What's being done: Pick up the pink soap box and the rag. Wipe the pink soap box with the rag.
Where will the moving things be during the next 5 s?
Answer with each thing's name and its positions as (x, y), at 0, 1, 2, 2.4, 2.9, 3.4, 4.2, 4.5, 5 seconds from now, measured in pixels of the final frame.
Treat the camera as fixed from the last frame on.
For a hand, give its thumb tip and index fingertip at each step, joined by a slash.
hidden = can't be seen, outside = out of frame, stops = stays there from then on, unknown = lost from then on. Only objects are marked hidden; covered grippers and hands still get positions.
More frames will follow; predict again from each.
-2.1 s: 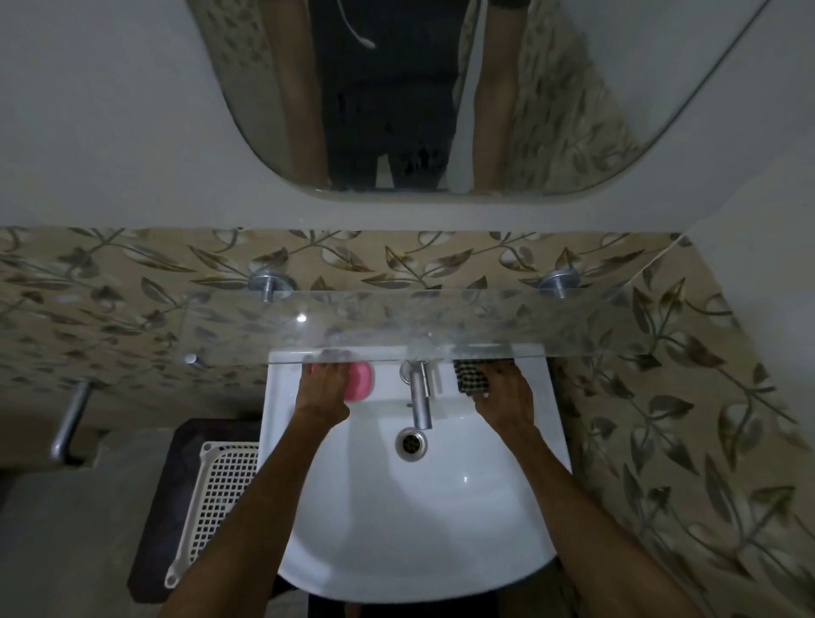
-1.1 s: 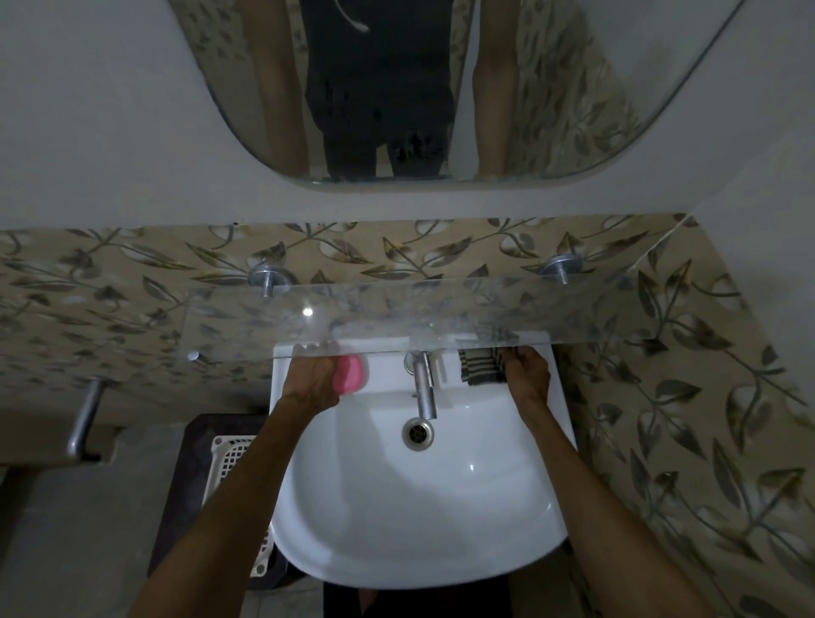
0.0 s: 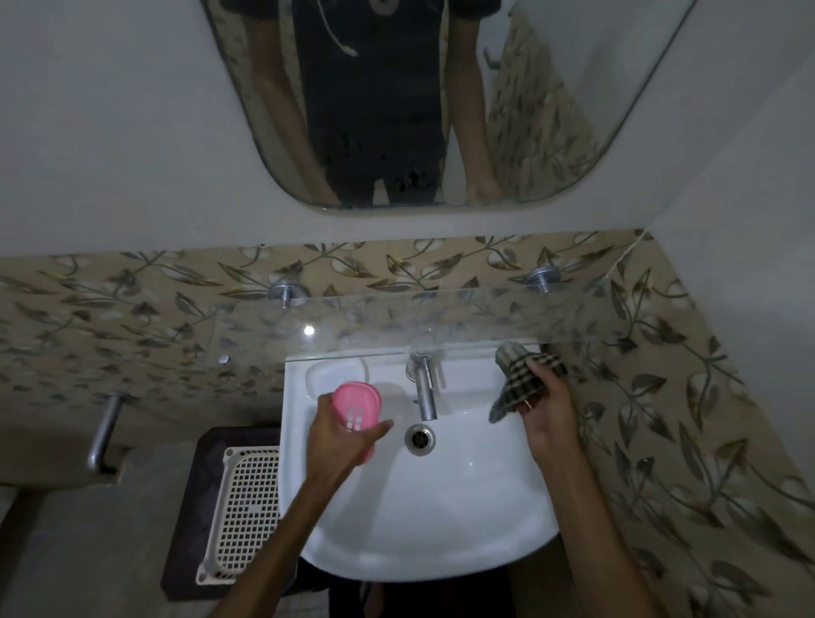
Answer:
pink soap box: (357, 414) (413, 421) (416, 430) (420, 417) (416, 400) (414, 400) (423, 398) (437, 398) (432, 397)
dark checkered rag: (521, 378) (482, 391) (481, 438) (490, 437) (490, 427) (461, 472) (496, 437) (475, 477) (486, 486)
left hand: (394, 426)/(345, 402) (409, 421)/(437, 376) (405, 378)/(439, 377) (407, 369)/(441, 369) (396, 360)/(425, 346) (391, 361)/(432, 352) (403, 354)/(445, 344) (414, 364)/(452, 356) (403, 365)/(442, 349)
right hand: (524, 367)/(520, 360) (463, 370)/(462, 354) (446, 418)/(437, 396) (451, 413)/(448, 392) (443, 416)/(439, 393) (433, 439)/(421, 420) (455, 418)/(442, 397) (455, 436)/(439, 419) (435, 451)/(427, 430)

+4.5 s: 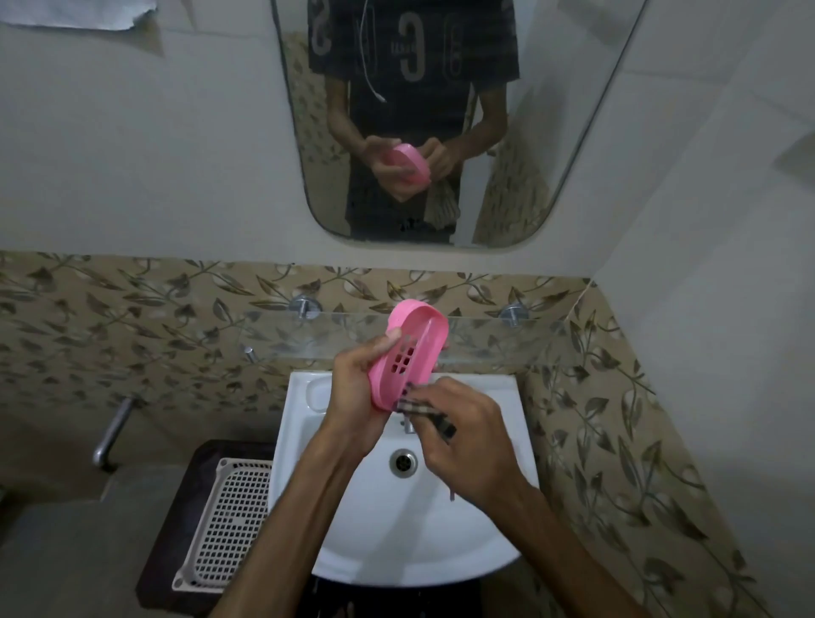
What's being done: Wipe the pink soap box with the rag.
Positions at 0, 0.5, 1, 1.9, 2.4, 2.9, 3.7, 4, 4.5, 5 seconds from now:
pink soap box: (409, 354) (406, 355) (409, 354) (384, 359) (384, 353) (383, 349) (380, 362) (390, 367) stops
dark checkered rag: (432, 418) (438, 420) (446, 418) (430, 414) (434, 397) (443, 391) (431, 394) (443, 422) (430, 418) (438, 404)
left hand: (396, 336)/(425, 338) (389, 338)/(419, 335) (406, 359)/(424, 339) (375, 337)/(407, 324) (362, 325)/(408, 320) (360, 321)/(402, 317) (357, 332)/(401, 325) (375, 345)/(410, 332) (370, 349)/(406, 335) (379, 356)/(409, 322)
right hand: (423, 400)/(412, 385) (407, 406)/(402, 391) (427, 392)/(426, 384) (419, 398)/(409, 380) (416, 389)/(410, 371) (420, 374)/(416, 357) (414, 390)/(404, 372) (421, 394)/(415, 381) (402, 405)/(407, 407) (415, 392)/(416, 381)

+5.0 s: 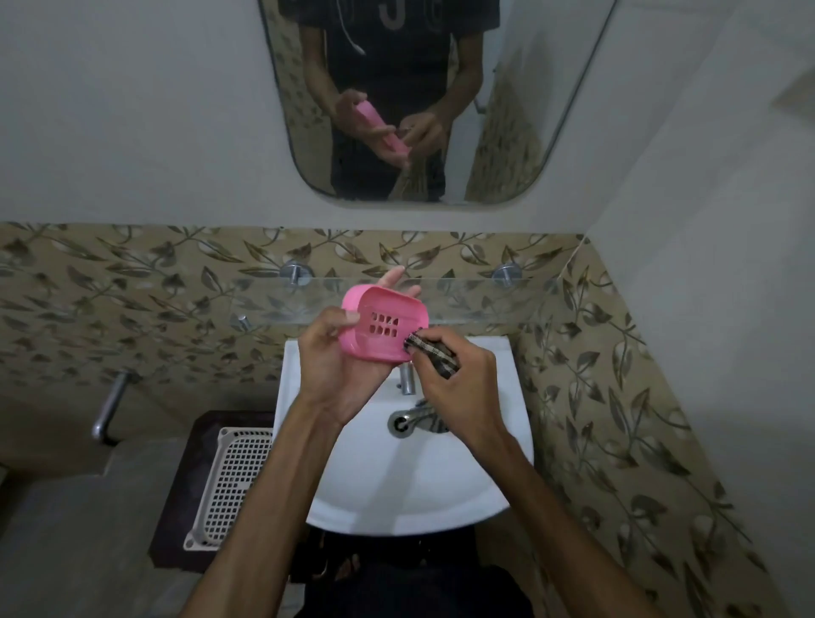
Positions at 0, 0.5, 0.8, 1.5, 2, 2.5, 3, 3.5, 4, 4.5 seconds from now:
pink soap box: (383, 324) (388, 352) (387, 349) (388, 339) (380, 329) (387, 332) (387, 335) (394, 335) (401, 345) (393, 337)
dark checkered rag: (436, 361) (432, 375) (428, 374) (424, 364) (429, 346) (436, 346) (415, 347) (422, 369) stops
left hand: (376, 313)/(405, 281) (381, 330)/(400, 320) (381, 325)/(398, 313) (383, 316)/(399, 301) (364, 308)/(390, 290) (369, 315)/(392, 295) (374, 319)/(399, 299) (373, 322)/(398, 301) (386, 329)/(408, 307) (377, 329)/(397, 304)
right hand: (413, 350)/(414, 339) (416, 369)/(410, 351) (414, 365)/(409, 350) (408, 355)/(404, 339) (409, 337)/(406, 326) (414, 334)/(413, 320) (406, 337)/(399, 319) (417, 357)/(405, 341) (428, 362)/(417, 347) (407, 361)/(400, 346)

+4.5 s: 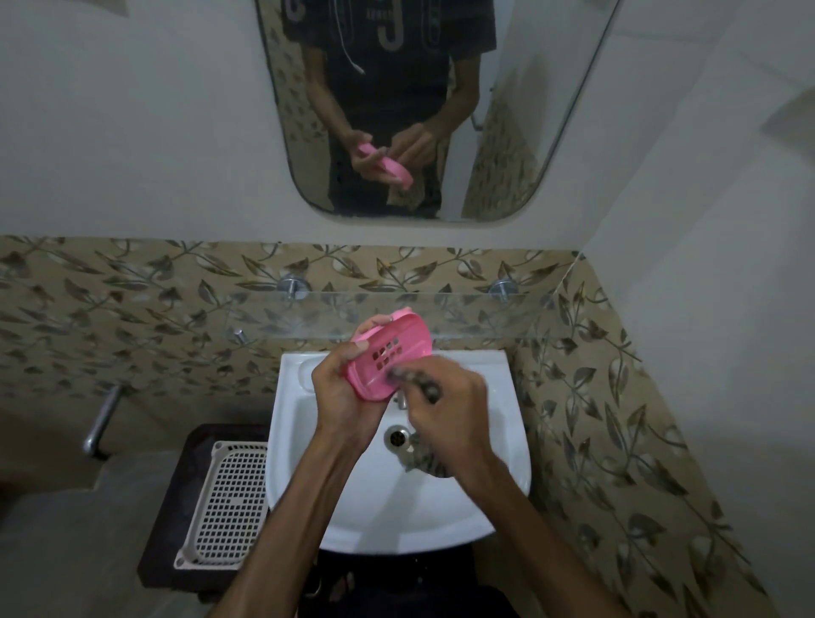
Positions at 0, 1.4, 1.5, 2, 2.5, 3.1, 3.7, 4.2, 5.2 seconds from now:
pink soap box: (388, 354) (392, 346) (393, 346) (399, 339) (390, 333) (387, 340) (393, 340) (400, 347) (388, 335)
dark checkered rag: (423, 389) (433, 356) (438, 363) (417, 390) (425, 397) (413, 396) (412, 381) (414, 398) (415, 326)
left hand: (373, 346)/(393, 321) (391, 357)/(408, 347) (388, 351)/(407, 345) (381, 333)/(411, 331) (370, 331)/(408, 326) (367, 336)/(410, 331) (363, 328)/(411, 334) (368, 329)/(412, 337) (361, 319)/(401, 314)
right hand: (403, 378)/(396, 363) (415, 354)/(411, 337) (416, 347)/(416, 333) (408, 378)/(395, 366) (411, 363)/(404, 345) (394, 378)/(384, 361) (397, 364)/(386, 344) (386, 394)/(382, 374) (401, 325)/(394, 302)

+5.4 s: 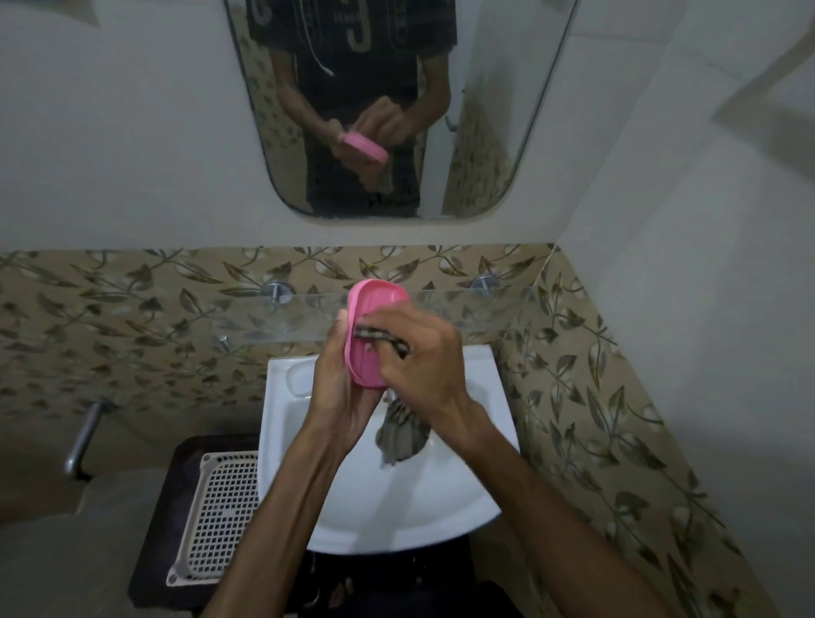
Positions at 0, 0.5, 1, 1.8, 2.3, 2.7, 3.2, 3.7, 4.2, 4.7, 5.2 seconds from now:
pink soap box: (374, 333) (377, 317) (378, 309) (359, 318) (371, 340) (366, 348) (366, 355) (369, 355) (364, 349) (372, 343) (367, 342)
dark checkered rag: (396, 359) (412, 330) (395, 403) (410, 394) (399, 345) (406, 337) (413, 338) (427, 362) (414, 355) stops
left hand: (349, 317)/(386, 316) (346, 303)/(385, 300) (350, 301)/(390, 304) (347, 303)/(370, 306) (369, 303)/(385, 322) (373, 312)/(383, 338) (368, 322)/(378, 336) (373, 326)/(392, 322) (383, 360)/(403, 333) (390, 352)/(407, 334) (381, 356)/(399, 333)
right hand: (387, 334)/(370, 314) (399, 327)/(389, 312) (364, 346)/(366, 333) (368, 349)/(368, 337) (377, 335)/(373, 315) (382, 325)/(379, 311) (390, 311)/(391, 302) (399, 295)/(391, 300) (378, 330)/(382, 322) (375, 343)/(375, 332) (375, 340)/(377, 334)

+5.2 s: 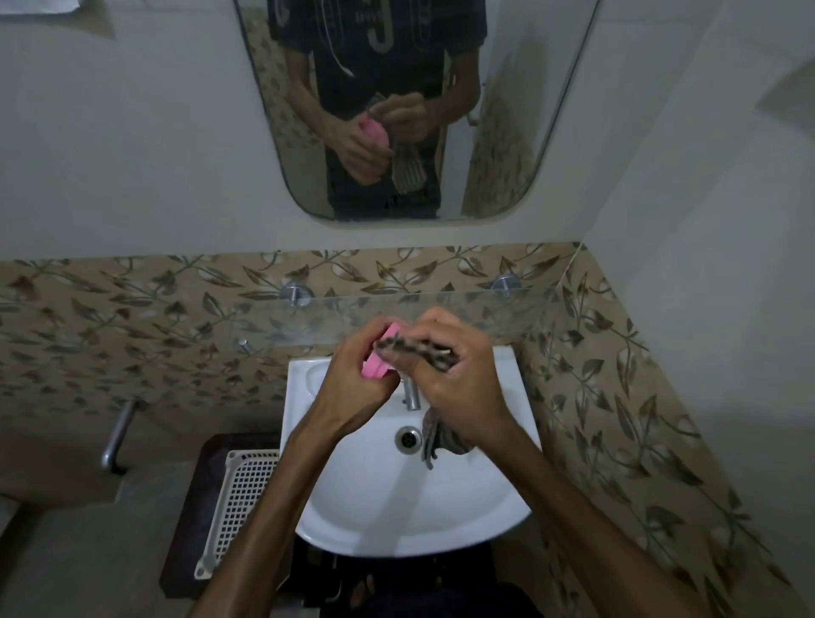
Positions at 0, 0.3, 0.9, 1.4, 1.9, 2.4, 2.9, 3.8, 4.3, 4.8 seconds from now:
pink soap box: (382, 350) (388, 352) (381, 347) (387, 370) (372, 369) (381, 347) (373, 348) (373, 369) (379, 355) (365, 353)
dark checkered rag: (430, 363) (445, 379) (452, 371) (441, 358) (409, 363) (399, 367) (394, 370) (438, 361) (430, 356) (412, 347)
left hand: (396, 364)/(415, 340) (396, 355)/(408, 318) (403, 338)/(394, 323) (391, 382)/(389, 351) (379, 362)/(383, 377) (373, 354)/(386, 366) (368, 354)/(389, 336) (388, 376)/(395, 343) (380, 380)/(401, 351) (366, 371)/(384, 350)
right hand: (390, 349)/(392, 342) (408, 318)/(400, 319) (413, 315)/(409, 322) (403, 328)/(410, 333) (381, 348)/(377, 334) (382, 360)/(370, 349) (372, 363)/(365, 350) (401, 315)/(400, 316) (389, 342)/(392, 337) (372, 337)/(376, 329)

